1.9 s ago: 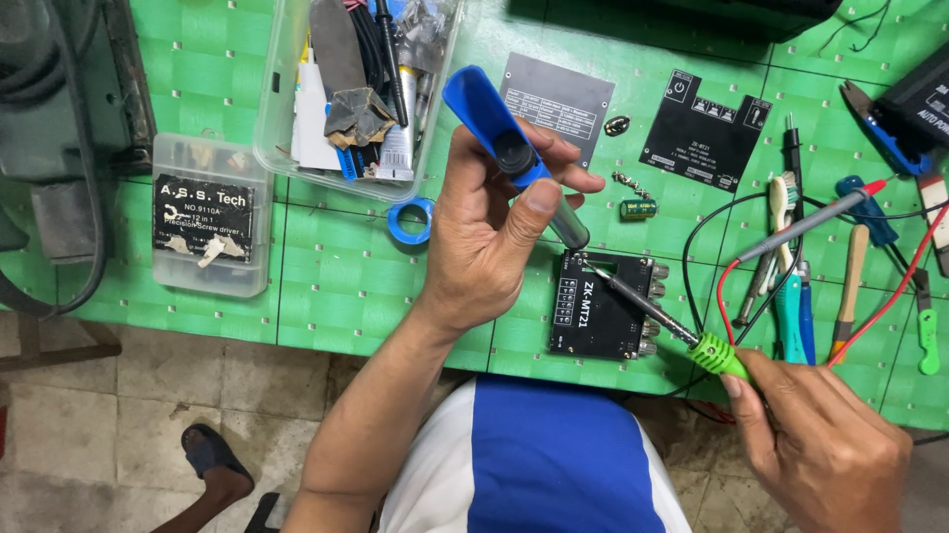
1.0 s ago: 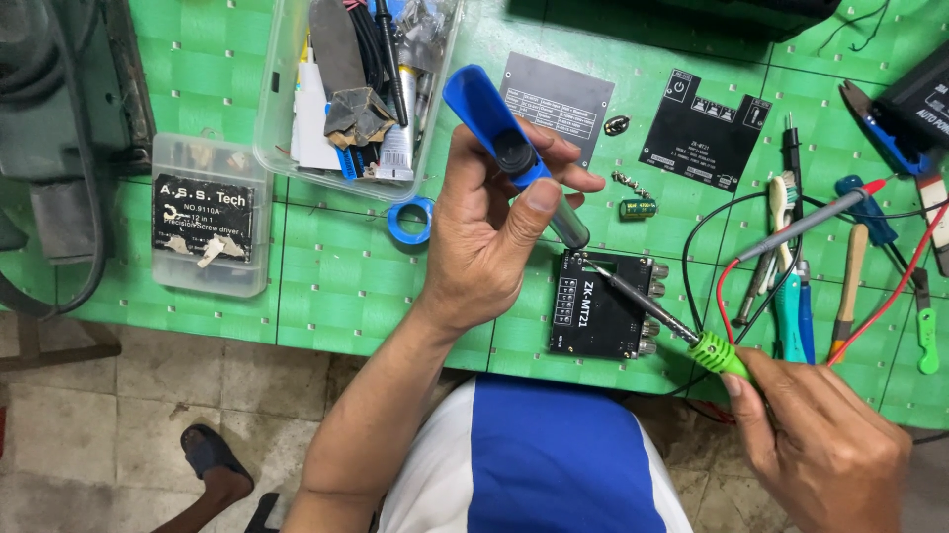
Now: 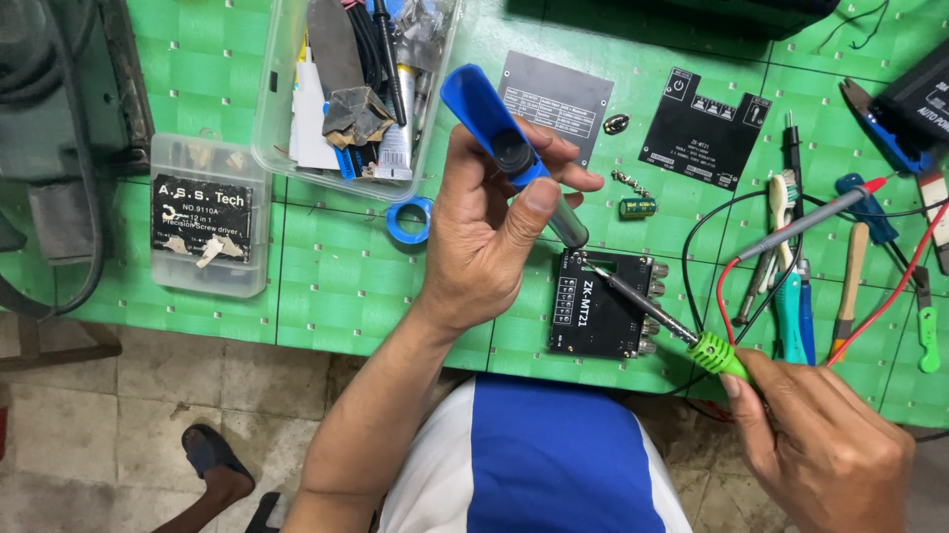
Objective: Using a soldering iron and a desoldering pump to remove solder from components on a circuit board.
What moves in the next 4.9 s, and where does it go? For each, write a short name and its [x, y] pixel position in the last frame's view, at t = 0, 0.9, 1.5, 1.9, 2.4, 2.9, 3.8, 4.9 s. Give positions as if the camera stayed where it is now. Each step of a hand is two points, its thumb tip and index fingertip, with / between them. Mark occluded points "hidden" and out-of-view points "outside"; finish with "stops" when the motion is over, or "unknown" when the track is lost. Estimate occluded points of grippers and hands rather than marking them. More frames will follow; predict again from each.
blue and silver desoldering pump: [523, 167] [524, 168] [524, 168] [523, 168] [529, 172] [530, 173] [535, 174] [550, 184]
left hand: [547, 184]/[541, 148] [549, 185]/[543, 146] [549, 184]/[542, 149] [549, 185]/[542, 148] [554, 188]/[547, 149] [556, 187]/[548, 152] [561, 191]/[553, 155] [581, 203]/[573, 166]

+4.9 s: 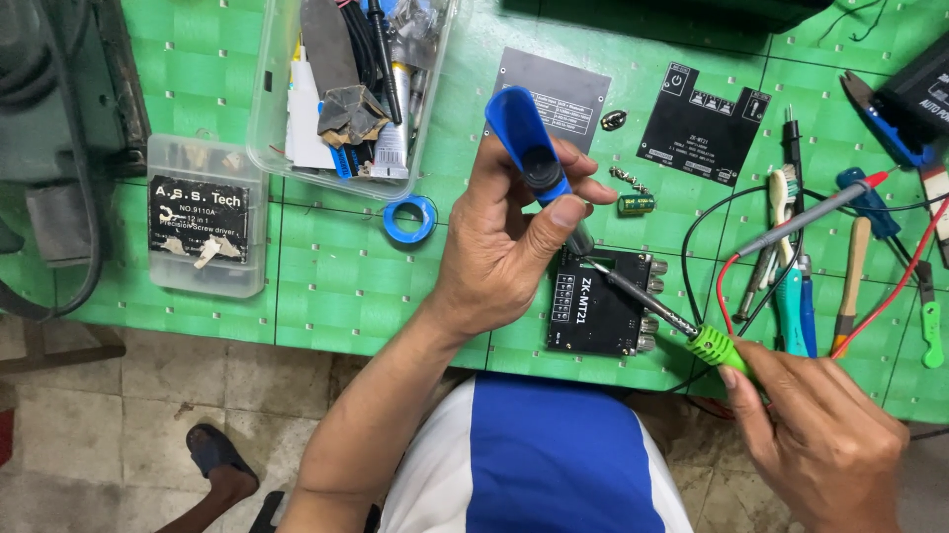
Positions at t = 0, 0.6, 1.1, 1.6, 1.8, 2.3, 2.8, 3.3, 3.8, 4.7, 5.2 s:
green-handled soldering iron: [710, 345] [710, 345] [710, 344] [775, 350] [780, 347] [733, 341] [719, 330] [719, 330] [719, 328] [769, 344] [775, 335]
blue and silver desoldering pump: [546, 182] [551, 188] [561, 200] [473, 169] [426, 182] [428, 219] [423, 224] [430, 218] [439, 214] [515, 210] [508, 239]
left hand: [577, 201]/[569, 164] [578, 206]/[572, 167] [590, 218]/[583, 178] [493, 190]/[488, 150] [359, 234]/[464, 201] [441, 223]/[459, 207] [412, 223]/[465, 202] [392, 240]/[478, 203] [400, 231]/[481, 200] [525, 239]/[502, 169] [535, 242]/[501, 194]
right hand: [727, 366]/[737, 354] [727, 363]/[737, 354] [725, 364]/[734, 352] [799, 371]/[804, 351] [799, 374]/[808, 349] [750, 360]/[760, 345] [733, 348]/[744, 335] [731, 348]/[742, 333] [730, 350]/[742, 328] [794, 362]/[798, 341] [798, 354]/[801, 333]

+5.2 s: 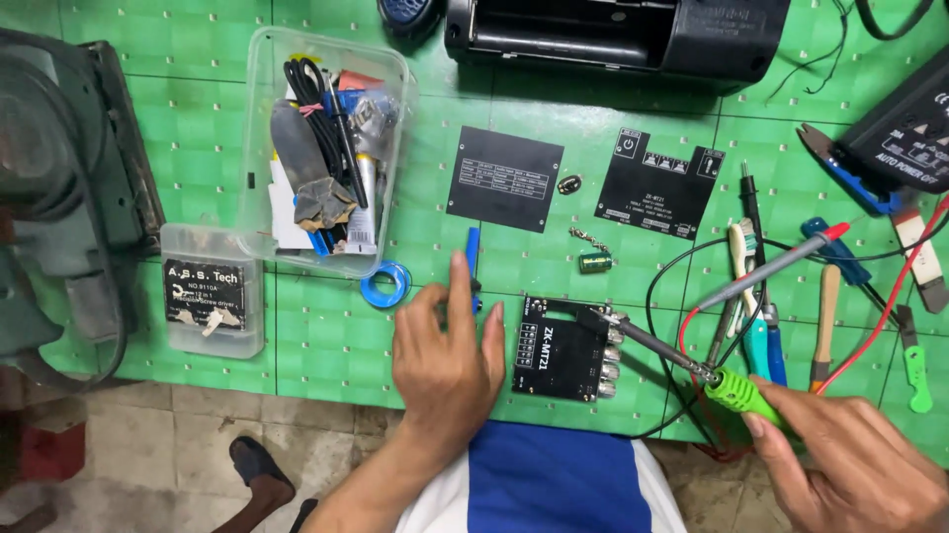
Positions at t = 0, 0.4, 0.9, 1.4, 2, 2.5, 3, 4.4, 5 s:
green-handled soldering iron: [731, 389] [734, 384] [761, 408] [778, 418] [827, 409] [813, 400] [734, 402] [721, 398] [725, 414]
black ZK-MT21 circuit board: [564, 349] [564, 347] [564, 358] [547, 346] [597, 460] [573, 340] [564, 317] stops
left hand: [496, 303]/[459, 264] [565, 348]/[515, 322] [559, 356]/[521, 315] [536, 343]/[525, 308] [578, 468]/[591, 415] [559, 339]/[561, 313] [556, 313]/[560, 288] [559, 318]/[562, 292] [563, 328]/[568, 302]
right hand: [752, 411]/[756, 388] [758, 408]/[760, 377] [785, 433]/[787, 403] [802, 458]/[808, 409] [839, 438]/[843, 405] [833, 437]/[842, 398] [763, 436]/[767, 403] [741, 430]/[756, 411] [760, 444]/[758, 419]

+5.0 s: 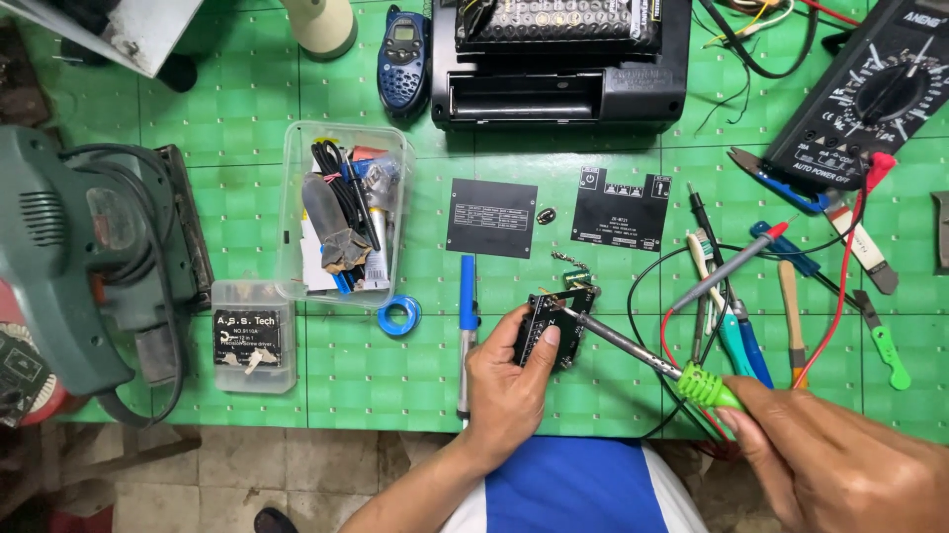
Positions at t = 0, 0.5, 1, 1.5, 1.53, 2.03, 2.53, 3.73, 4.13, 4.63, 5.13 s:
green-handled soldering iron: [700, 386] [704, 375] [696, 379] [744, 385] [756, 386] [871, 377] [827, 384] [707, 391] stops
black ZK-MT21 circuit board: [553, 327] [554, 331] [557, 335] [547, 330] [546, 329] [557, 331] [545, 288] [558, 293] stops
left hand: [554, 330]/[557, 309] [553, 332]/[556, 314] [556, 332]/[559, 311] [542, 322]/[543, 305] [541, 321]/[542, 303] [539, 319]/[548, 296] [533, 284]/[542, 252] [550, 296]/[550, 263] stops
right hand: [732, 407]/[728, 387] [719, 404]/[735, 373] [723, 412]/[727, 375] [769, 414]/[781, 380] [782, 419]/[792, 380] [889, 406]/[892, 375] [837, 417]/[858, 378] [737, 403]/[743, 386] stops

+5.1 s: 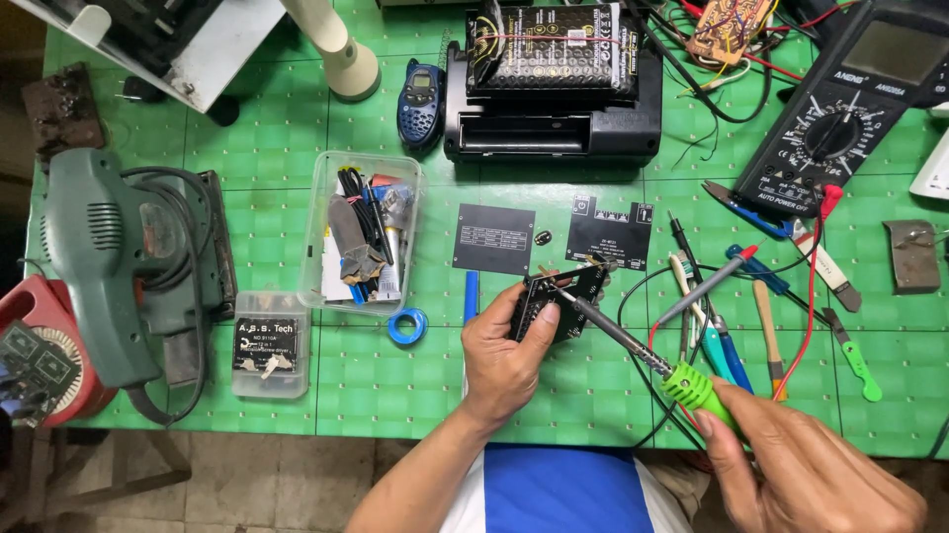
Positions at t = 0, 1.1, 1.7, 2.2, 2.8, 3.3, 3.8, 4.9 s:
black ZK-MT21 circuit board: [559, 303] [562, 308] [558, 307] [557, 306] [567, 317] [570, 320] [572, 324] [566, 318]

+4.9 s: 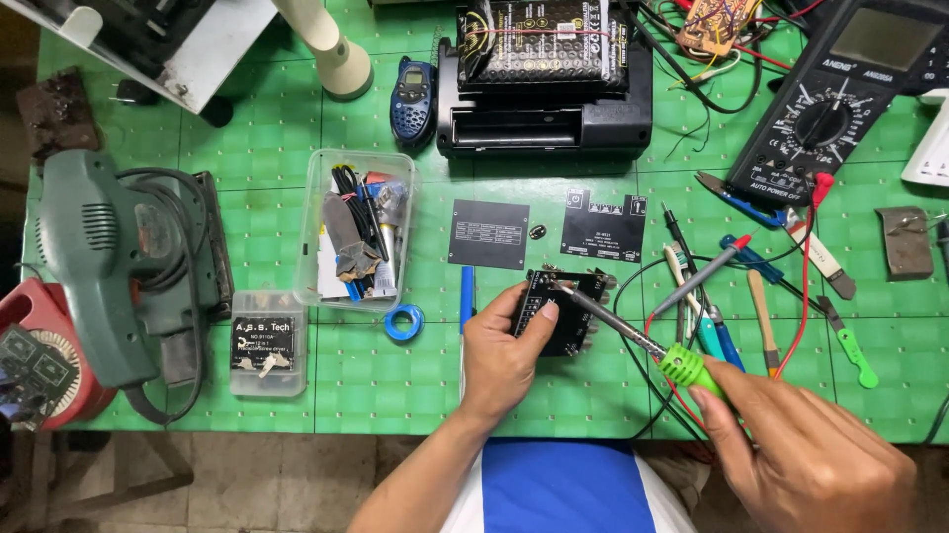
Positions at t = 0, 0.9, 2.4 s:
green-handled soldering iron: [682, 366] [687, 377] [924, 309]
black ZK-MT21 circuit board: [560, 311] [552, 302] [547, 364]
left hand: [553, 306]/[554, 283] [556, 313]/[546, 278] [538, 350]/[528, 329]
right hand: [706, 371]/[714, 368] [723, 389]/[722, 377] [921, 329]/[938, 330]

